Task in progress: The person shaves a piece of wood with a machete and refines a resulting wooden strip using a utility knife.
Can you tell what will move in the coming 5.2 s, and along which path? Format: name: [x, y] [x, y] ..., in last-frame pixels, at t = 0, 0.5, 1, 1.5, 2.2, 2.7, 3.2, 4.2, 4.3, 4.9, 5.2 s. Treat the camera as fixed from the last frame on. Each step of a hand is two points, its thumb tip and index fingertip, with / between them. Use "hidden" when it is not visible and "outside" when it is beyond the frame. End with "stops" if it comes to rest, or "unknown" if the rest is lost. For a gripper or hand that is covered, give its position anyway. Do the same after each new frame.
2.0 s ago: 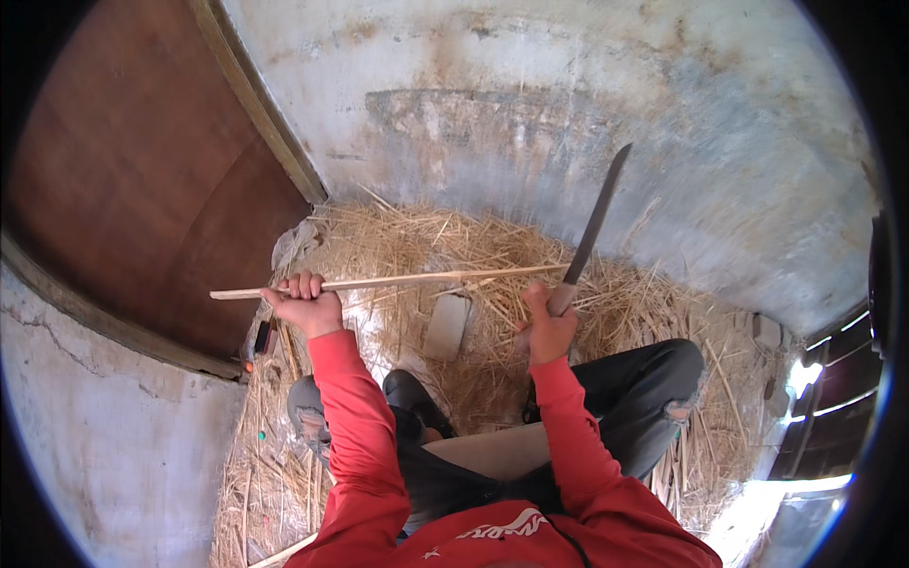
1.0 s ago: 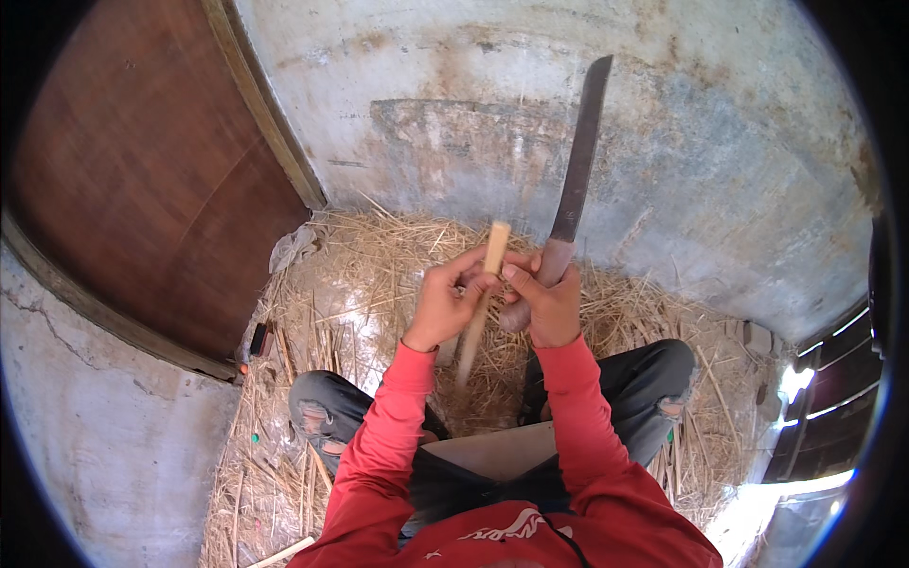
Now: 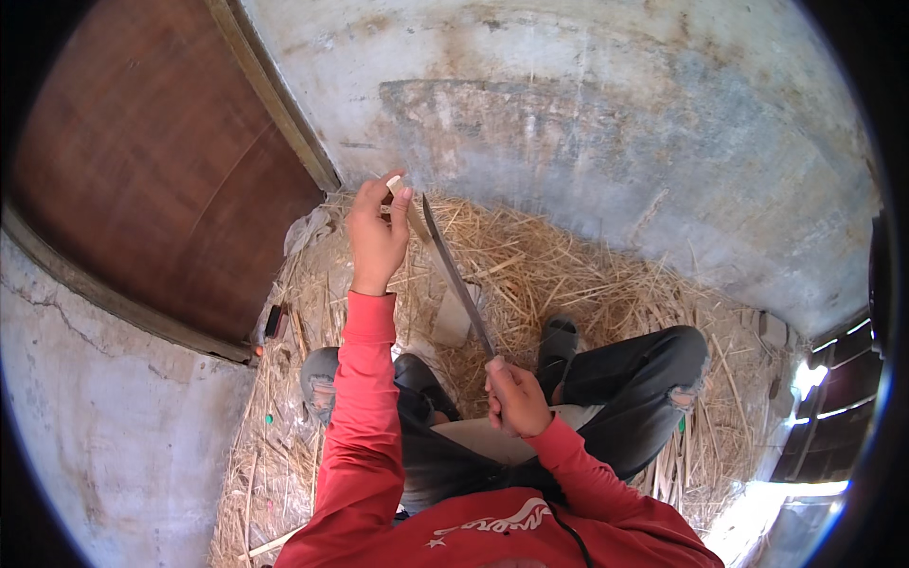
machete with wooden handle: [467, 301] [561, 232] [652, 213] [674, 207] [458, 320] [480, 247] [456, 317] [520, 197] [613, 207] [614, 157] [466, 330]
long pale wooden strip: [422, 234] [431, 243] [434, 241] [425, 242] [421, 244] [420, 239] [407, 244] [417, 242] [419, 239] [408, 241] [403, 234]
left hand: [409, 189]/[399, 171] [410, 184]/[395, 175] [417, 186]/[405, 173] [406, 193]/[392, 178] [404, 192]/[388, 171] [404, 189]/[395, 184] [378, 165]/[399, 171] [372, 147]/[390, 177] [375, 145]/[393, 176] [360, 149]/[376, 177] [364, 150]/[377, 180]
right hand: [495, 363]/[493, 391] [544, 328]/[515, 358] [581, 323]/[532, 350] [608, 308]/[541, 328] [484, 370]/[478, 391] [492, 317]/[485, 349] [472, 368]/[473, 395] [527, 280]/[495, 313] [531, 302]/[497, 323] [567, 248]/[514, 260] [478, 360]/[477, 383]

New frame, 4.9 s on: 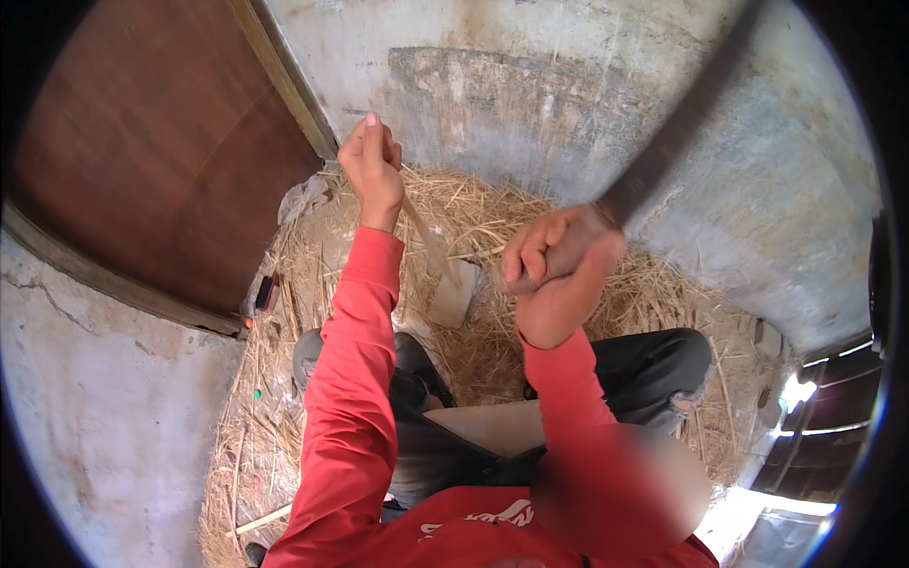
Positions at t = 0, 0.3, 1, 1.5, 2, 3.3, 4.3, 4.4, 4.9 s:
machete with wooden handle: [660, 156] [468, 315] [479, 295] [471, 328] [515, 288] [468, 335] [627, 161] [698, 214] [724, 221]
left hand: [370, 115]/[386, 148] [375, 117]/[387, 150] [396, 125]/[390, 164] [404, 109]/[396, 147] [407, 112]/[399, 149] unknown
right hand: [600, 248]/[538, 254] [478, 347]/[476, 371] [500, 325]/[488, 356] [476, 352]/[473, 377] [497, 328]/[484, 340] [477, 351]/[479, 371] [613, 244]/[550, 268] [618, 285]/[548, 297] [656, 294]/[593, 304]

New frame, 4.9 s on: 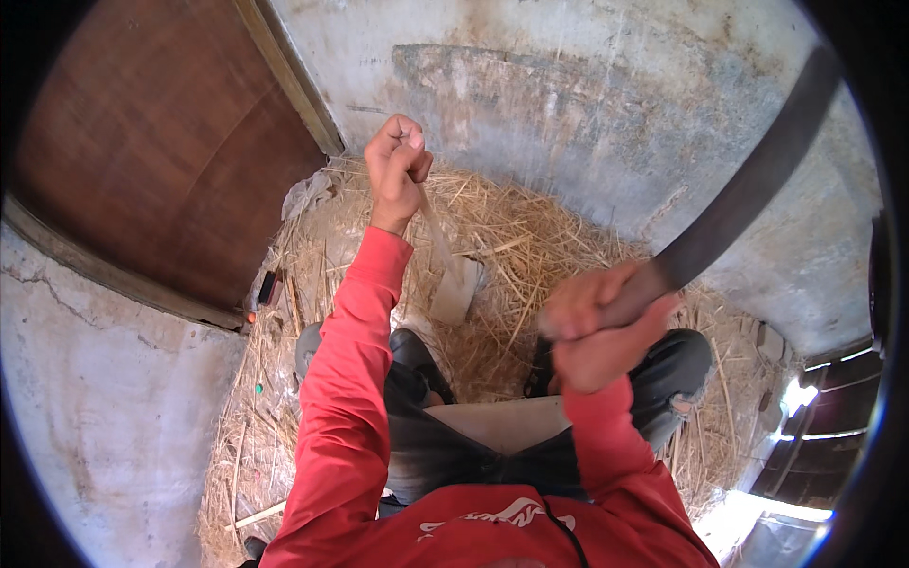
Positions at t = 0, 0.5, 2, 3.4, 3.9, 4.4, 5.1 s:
machete with wooden handle: [724, 220] [709, 198] [471, 325] [558, 210] [577, 233] [513, 319] [482, 283]
left hand: [418, 135]/[416, 147] [450, 138]/[442, 153] [390, 125]/[390, 153] [381, 121]/[398, 145] [382, 121]/[400, 146] [399, 115]/[412, 144] [404, 113]/[418, 138]
right hand: [655, 293]/[591, 303] [649, 279]/[586, 289] [480, 358]/[473, 388] [567, 276]/[530, 309] [582, 287]/[545, 317] [515, 340]/[503, 362] [491, 329]/[483, 357]

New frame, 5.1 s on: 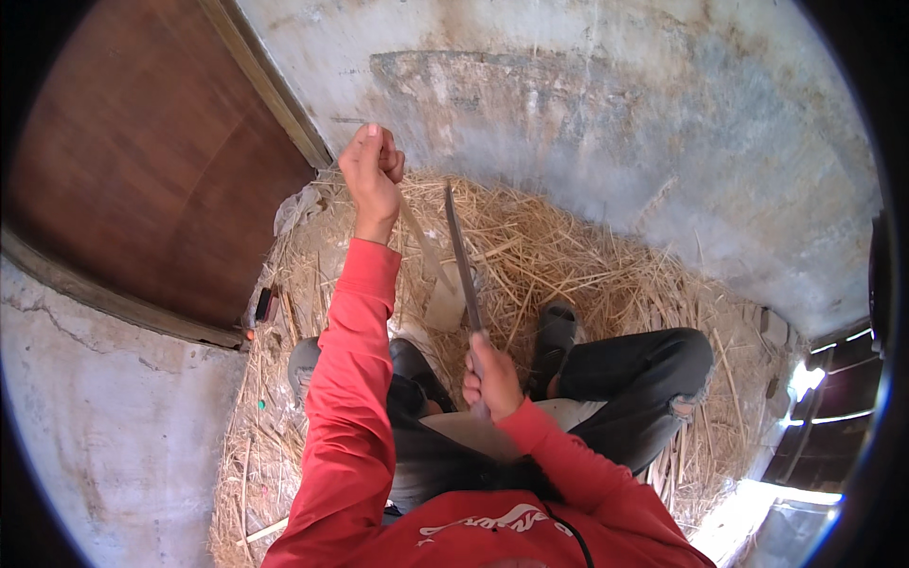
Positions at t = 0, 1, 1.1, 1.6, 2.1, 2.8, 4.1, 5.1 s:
machete with wooden handle: [469, 291] [483, 311] [483, 317] [460, 333] [496, 312] [465, 329] [467, 281] [467, 318]
long pale wooden strip: [409, 217] [400, 229] [407, 231] [426, 230] [417, 225] [415, 234] [405, 238] [400, 243]
left hand: [373, 125]/[390, 150] [363, 133]/[371, 167] [381, 133]/[383, 170] [411, 123]/[406, 157] [396, 124]/[394, 158] [398, 136]/[397, 167] [388, 147]/[379, 183] [376, 155]/[362, 192]
right hand: [481, 338]/[475, 365] [500, 333]/[481, 358] [499, 337]/[486, 370] [479, 352]/[471, 376] [490, 347]/[481, 367] [477, 361]/[477, 387] [475, 330]/[470, 359] [481, 348]/[478, 376]

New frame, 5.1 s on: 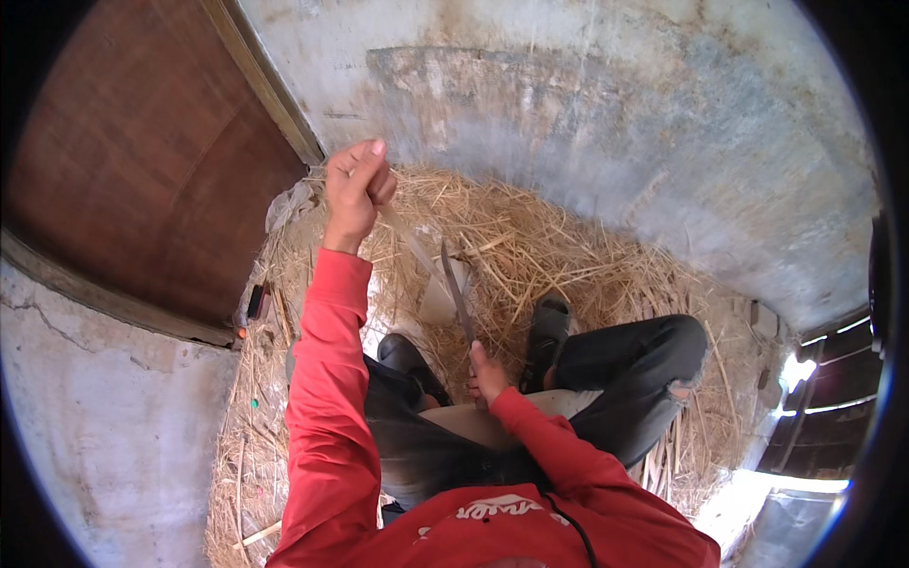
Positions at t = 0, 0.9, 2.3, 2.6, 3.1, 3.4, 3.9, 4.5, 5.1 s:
machete with wooden handle: [462, 310] [569, 206] [459, 316] [473, 203] [499, 288] [560, 214] [510, 227] [509, 238] [435, 296]
left hand: [379, 143]/[364, 180] [405, 167]/[370, 180] [323, 170]/[362, 189] [331, 161]/[368, 189] [359, 153]/[387, 187] [347, 150]/[375, 181] [335, 151]/[366, 178] [366, 144]/[383, 174] [361, 151]/[379, 178]
right hand: [476, 339]/[474, 367] [512, 288]/[488, 313] [467, 344]/[471, 368] [497, 249]/[483, 291] [512, 315]/[497, 346] [514, 300]/[489, 312] [500, 290]/[483, 318] [490, 304]/[475, 327] [444, 340]/[441, 361]

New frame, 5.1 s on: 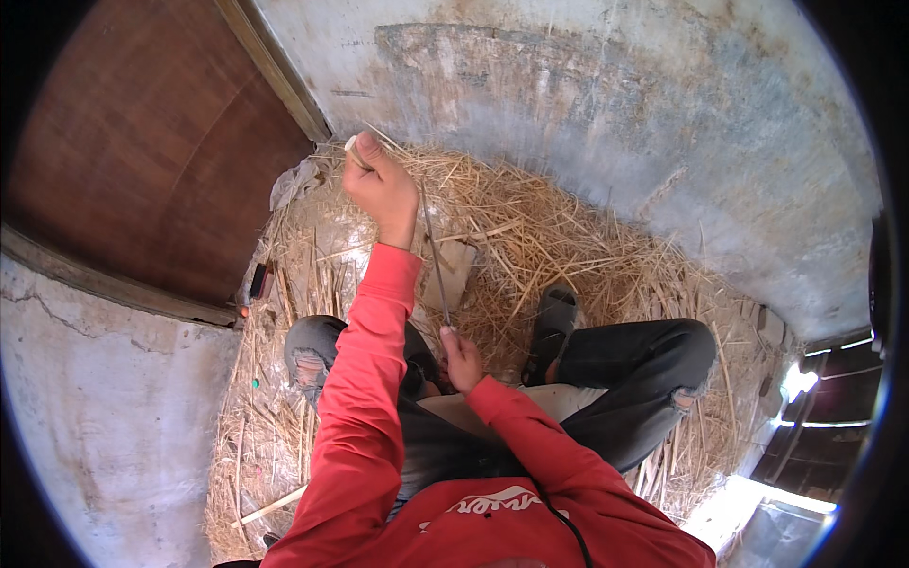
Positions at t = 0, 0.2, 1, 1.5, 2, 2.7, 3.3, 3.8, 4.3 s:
machete with wooden handle: [440, 284] [460, 308] [450, 317] [481, 291] [474, 293] [468, 314] [477, 311] [470, 316] [495, 283]
long pale wooden strip: [418, 222] [405, 229] [391, 226] [384, 225] [381, 226] [396, 226] [400, 234] [398, 224] [376, 221]
left hand: [362, 134]/[382, 162] [345, 143]/[367, 173] [315, 156]/[346, 181] [288, 167]/[328, 192] [293, 167]/[333, 196] [337, 160]/[362, 192] [344, 157]/[369, 191] [335, 154]/[361, 188] [290, 172]/[333, 178]
right hand: [448, 330]/[444, 351] [463, 337]/[463, 357] [455, 346]/[458, 359] [473, 330]/[475, 345] [473, 333]/[474, 351] [478, 333]/[474, 359] [481, 323]/[477, 349] [472, 334]/[473, 359] [494, 309]/[490, 337]

